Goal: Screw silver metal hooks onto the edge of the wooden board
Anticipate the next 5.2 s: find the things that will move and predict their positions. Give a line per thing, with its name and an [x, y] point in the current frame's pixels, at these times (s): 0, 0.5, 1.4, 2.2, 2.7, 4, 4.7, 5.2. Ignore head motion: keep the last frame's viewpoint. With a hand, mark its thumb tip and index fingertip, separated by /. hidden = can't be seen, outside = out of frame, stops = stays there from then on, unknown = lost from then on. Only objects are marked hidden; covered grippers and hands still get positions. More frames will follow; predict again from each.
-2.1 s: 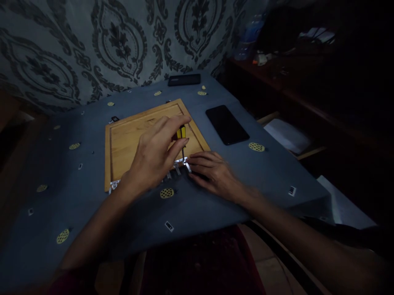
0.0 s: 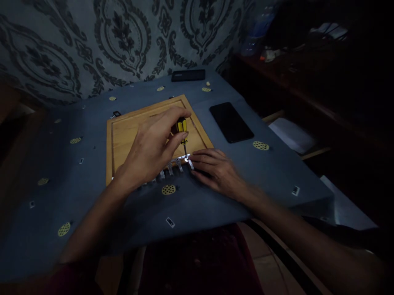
left hand: [184, 132]/[193, 118] [184, 133]/[194, 118] [184, 135]/[200, 122] [189, 132]/[198, 119] [193, 133]/[195, 120] [196, 134]/[185, 125] [192, 132]/[188, 131] [183, 135]/[192, 119]

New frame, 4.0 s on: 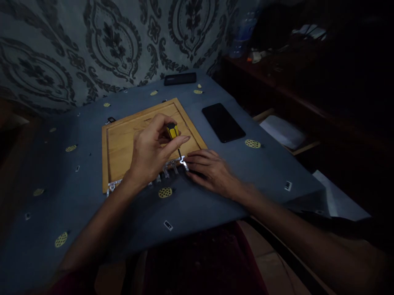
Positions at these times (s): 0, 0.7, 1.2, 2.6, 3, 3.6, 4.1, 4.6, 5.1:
left hand: [187, 136]/[176, 129] [183, 135]/[179, 134] [175, 139]/[181, 123] [180, 137]/[183, 124] [180, 136]/[182, 123] [178, 134]/[181, 123] [180, 135]/[182, 123] [175, 134]/[178, 122] [176, 135]/[179, 125]

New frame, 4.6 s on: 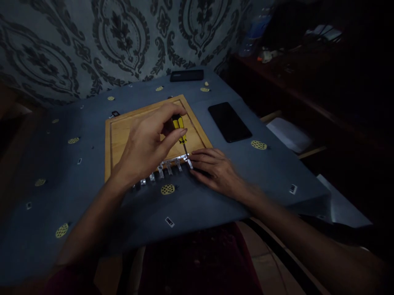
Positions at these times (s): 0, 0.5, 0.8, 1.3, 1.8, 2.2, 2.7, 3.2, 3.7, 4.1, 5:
left hand: [183, 130]/[188, 118] [184, 131]/[188, 121] [187, 132]/[188, 123] [184, 133]/[192, 121] [189, 133]/[196, 122] [189, 132]/[197, 118] [184, 131]/[193, 118] [184, 130]/[188, 120] [183, 131]/[189, 120] [189, 131]/[192, 119] [187, 131]/[192, 118]

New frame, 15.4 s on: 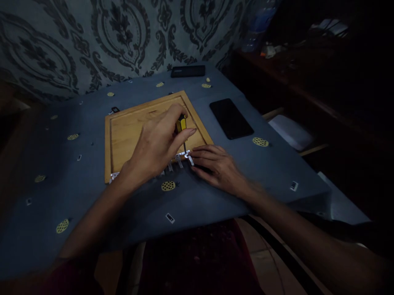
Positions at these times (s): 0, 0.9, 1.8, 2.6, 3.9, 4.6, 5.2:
yellow and black screwdriver: [183, 130] [186, 132] [186, 133] [177, 122] [185, 132] stops
left hand: [191, 128]/[188, 121] [193, 133]/[193, 124] [192, 134]/[195, 127] [188, 120]/[183, 115] [193, 133]/[193, 125] [187, 133]/[191, 127] [188, 134]/[194, 130]

